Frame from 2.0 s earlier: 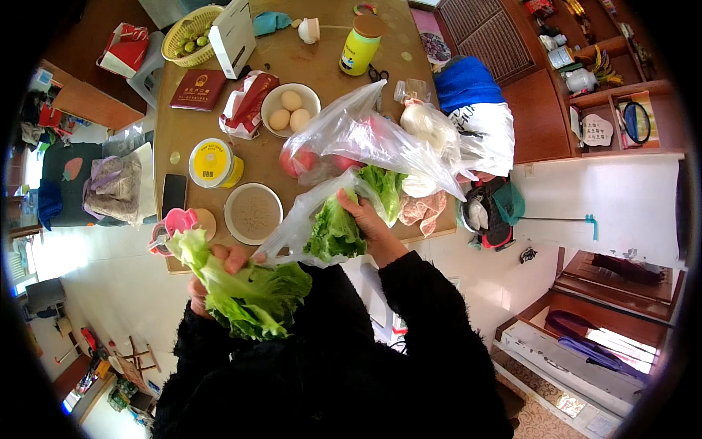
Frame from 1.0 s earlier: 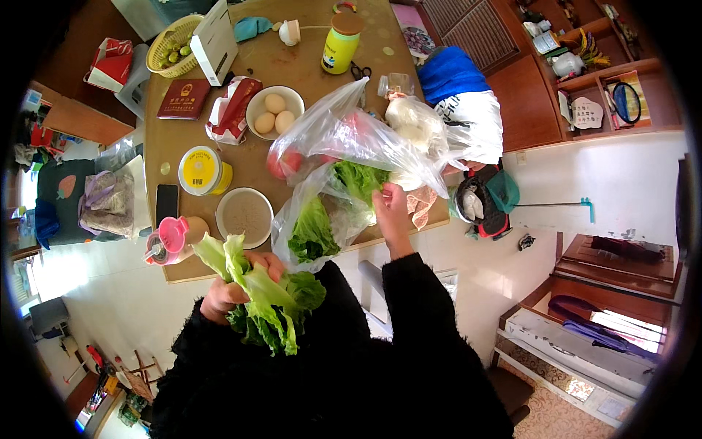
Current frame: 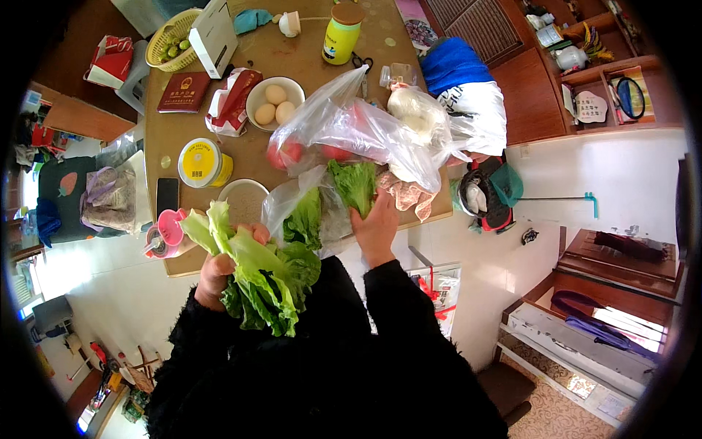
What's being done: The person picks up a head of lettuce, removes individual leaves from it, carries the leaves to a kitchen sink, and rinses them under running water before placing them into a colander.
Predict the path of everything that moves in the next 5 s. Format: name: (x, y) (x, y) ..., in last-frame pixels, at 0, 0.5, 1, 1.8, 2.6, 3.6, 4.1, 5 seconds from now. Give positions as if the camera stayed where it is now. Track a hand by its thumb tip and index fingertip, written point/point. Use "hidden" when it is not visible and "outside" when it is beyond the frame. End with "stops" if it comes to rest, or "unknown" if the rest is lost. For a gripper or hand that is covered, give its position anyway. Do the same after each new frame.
bunch of loose lettuce leaves: (261, 272) (256, 272) (260, 272) (244, 261) (282, 270) (210, 305) (256, 297) (219, 296)
head of lettuce: (354, 184) (379, 203) (367, 183) (378, 199) (364, 213) stops
clear plastic lettuce bag: (313, 209) (321, 213) (315, 210) (333, 218) (377, 207) (343, 219) stops
plastic bag of tomatoes: (338, 130) (338, 130) (338, 130) (338, 130) (338, 130) (338, 135) (328, 128) (345, 108)
left hand: (228, 262)/(245, 244) (217, 260)/(239, 237) (220, 261)/(240, 237) (189, 253)/(214, 218) (271, 273)/(285, 232) (192, 309)/(211, 287) (248, 275)/(268, 243) (196, 276)/(224, 246)
right hand: (355, 209)/(379, 188) (400, 213)/(400, 209) (362, 217)/(370, 197) (409, 209)/(421, 183) (468, 199)/(482, 178) (420, 180)/(433, 170) (444, 40)/(436, 55) outside

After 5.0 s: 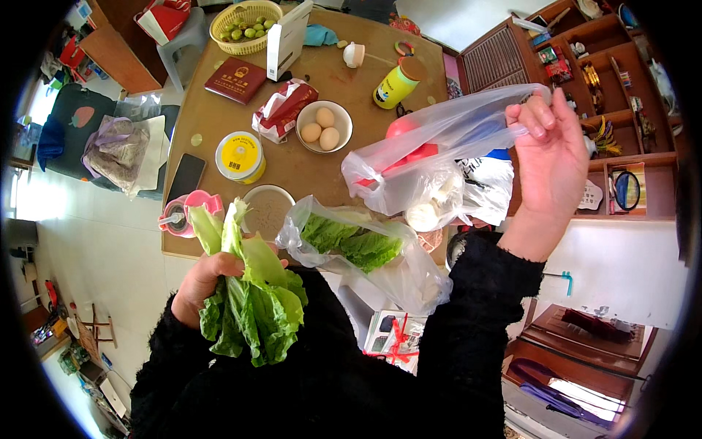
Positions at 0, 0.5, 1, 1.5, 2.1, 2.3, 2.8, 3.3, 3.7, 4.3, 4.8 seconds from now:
bunch of loose lettuce leaves: (250, 291) (226, 311) (219, 356) (160, 392) (146, 414) (154, 415) (156, 415) (113, 383) (87, 363) (81, 343) (70, 331)
plastic bag of tomatoes: (406, 159) (459, 166) (492, 351) outside (184, 400) (170, 386) (184, 356) (150, 302) (106, 308) (107, 288) (96, 275)
smartphone in pink case: (185, 178) (185, 178) (185, 178) (185, 178) (185, 178) (185, 178) (185, 178) (185, 178) (194, 176) (179, 182) (139, 205)
left hand: (234, 266)/(265, 245) (190, 284)/(217, 263) (171, 329)/(193, 311) (134, 373)/(141, 360) (116, 405)/(123, 396) (123, 408)/(130, 399) (124, 411)/(127, 400) (91, 376)/(97, 367) (67, 353)/(73, 346) (61, 337)/(62, 326) (50, 325)/(51, 313)

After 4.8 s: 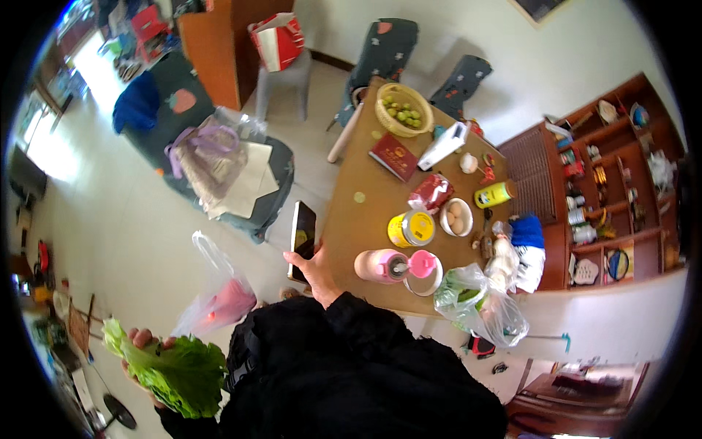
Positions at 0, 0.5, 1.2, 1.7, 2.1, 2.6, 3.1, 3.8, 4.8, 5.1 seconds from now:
bunch of loose lettuce leaves: (173, 371) (106, 331) (29, 250) hidden hidden hidden hidden hidden hidden hidden
plastic bag of tomatoes: (219, 302) (124, 273) (38, 214) hidden hidden hidden hidden hidden hidden hidden
smartphone in pink case: (302, 241) (199, 223) (69, 154) (39, 121) (46, 105) (51, 74) hidden hidden hidden hidden
left hand: (126, 357)/(130, 338) (73, 322)/(81, 311) unknown
right hand: (287, 254)/(307, 241) (201, 256)/(227, 204) (71, 161)/(79, 160) (43, 114)/(44, 129) (44, 110)/(50, 111) (50, 78)/(52, 80) unknown

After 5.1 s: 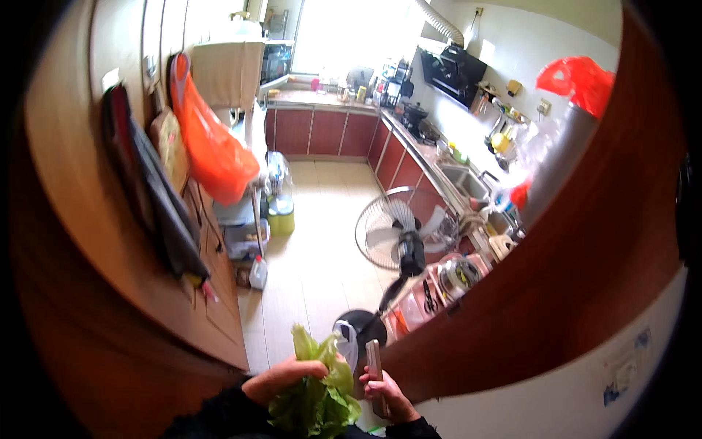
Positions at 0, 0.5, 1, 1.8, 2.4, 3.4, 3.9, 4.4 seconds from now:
bunch of loose lettuce leaves: (315, 390) (316, 220) (330, 157) (368, 130) (389, 119) (427, 89) (433, 98) (429, 102)
plastic bag of tomatoes: (344, 342) (339, 244) (336, 181) (372, 155) (393, 139) (430, 104) (436, 117) (431, 123)
smartphone in pink case: (376, 375) (356, 248) (353, 201) (395, 178) (419, 161) (426, 153) (429, 156) (428, 158)
left hand: (326, 373)/(341, 363) (318, 202)/(324, 205) (324, 141)/(329, 148) (370, 122)/(372, 127) (388, 114)/(390, 117) (427, 80)/(431, 81) (433, 90)/(437, 93) (430, 94)/(433, 99)
right hand: (371, 384)/(366, 371) (350, 248)/(348, 248) (348, 196)/(352, 203) (393, 173)/(394, 178) (415, 155)/(421, 163) (426, 157)/(434, 155) stops

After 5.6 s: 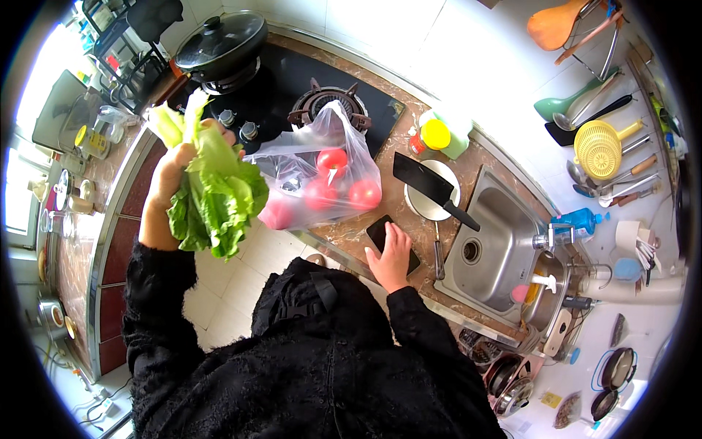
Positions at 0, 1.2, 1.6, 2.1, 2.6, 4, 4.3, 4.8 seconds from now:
bunch of loose lettuce leaves: (214, 181) (212, 276) (199, 275) (201, 274) (149, 266) (511, 303) (505, 295) (499, 274)
left hand: (186, 145)/(214, 124) (179, 251)/(197, 233) (166, 251)/(183, 237) (166, 250)/(182, 233) (112, 261)/(126, 231) (528, 290)/(521, 281) (520, 289)/(516, 279) (508, 261)/(503, 254)
right hand: (370, 249)/(387, 225) (284, 230)/(291, 218) (284, 230)/(285, 214) (294, 215)/(295, 213) (293, 253)/(289, 255) (527, 302)/(517, 290) (522, 293)/(512, 283) (548, 258)/(537, 255)

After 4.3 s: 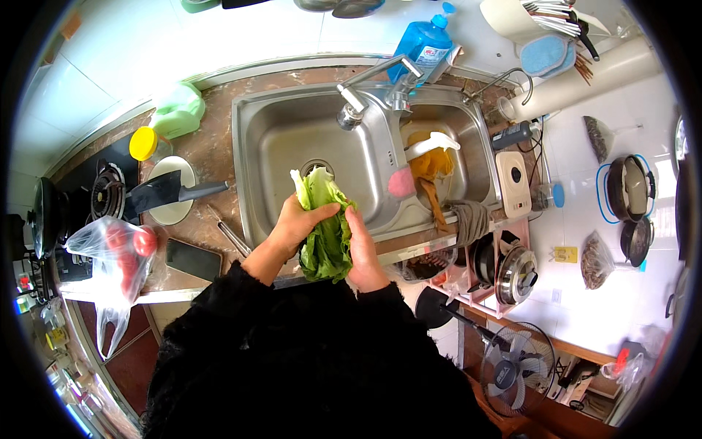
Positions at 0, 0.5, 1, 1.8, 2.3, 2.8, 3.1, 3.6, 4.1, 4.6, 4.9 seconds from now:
bunch of loose lettuce leaves: (324, 228) (342, 187) (351, 170) (352, 166) (348, 180) (344, 177) (341, 174) (337, 163) (349, 165) stops
left hand: (335, 208)/(332, 194) (338, 166)/(331, 162) (347, 150)/(339, 148) (351, 146)/(342, 142) (355, 156)/(352, 151) (348, 154)/(341, 152) (341, 148)/(338, 146) (329, 135)/(326, 137) (335, 130)/(335, 139) stops
right hand: (352, 207)/(333, 201) (407, 117)/(396, 123) (406, 111)/(395, 113) (397, 117)/(390, 121) (348, 142)/(347, 130) (338, 139)/(340, 133) (339, 139)/(342, 133) (341, 144)/(340, 145) (342, 152)/(345, 147) (344, 150)/(344, 148) (344, 146)/(345, 144)

